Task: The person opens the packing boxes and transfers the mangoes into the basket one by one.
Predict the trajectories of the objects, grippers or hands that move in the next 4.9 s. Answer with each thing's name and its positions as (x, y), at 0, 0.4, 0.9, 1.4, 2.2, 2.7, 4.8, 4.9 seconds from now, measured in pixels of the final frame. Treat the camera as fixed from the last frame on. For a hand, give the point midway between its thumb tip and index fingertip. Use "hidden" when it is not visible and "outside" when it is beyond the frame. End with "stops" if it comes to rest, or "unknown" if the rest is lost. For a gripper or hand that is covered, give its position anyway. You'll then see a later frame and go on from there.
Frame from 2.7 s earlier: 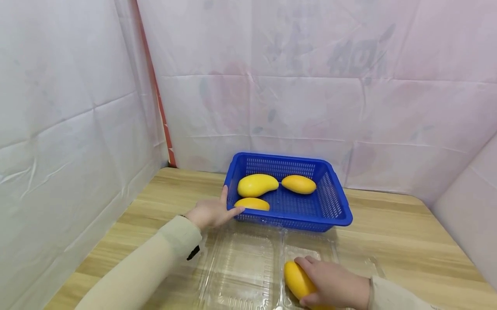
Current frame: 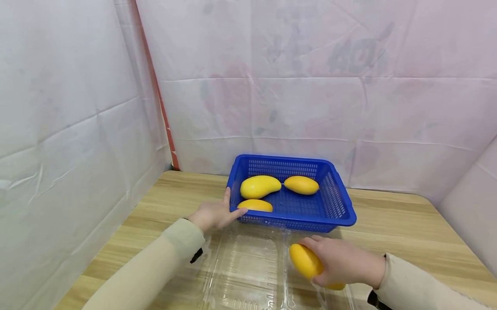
yellow mango: (315, 266) (315, 261) (316, 251) (319, 243) (321, 226) (324, 217) hidden hidden
right hand: (313, 267) (314, 263) (316, 253) (320, 244) (324, 226) (326, 218) unknown

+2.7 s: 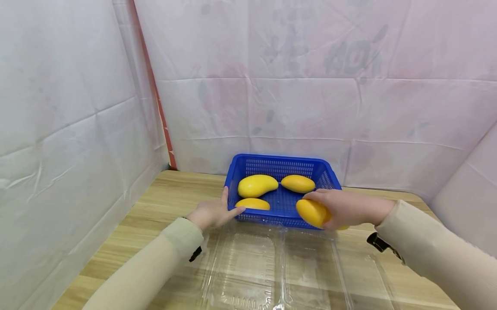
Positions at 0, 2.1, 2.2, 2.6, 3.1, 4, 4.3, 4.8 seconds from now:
yellow mango: (320, 214) hidden hidden (310, 197) (306, 195) (302, 196) stops

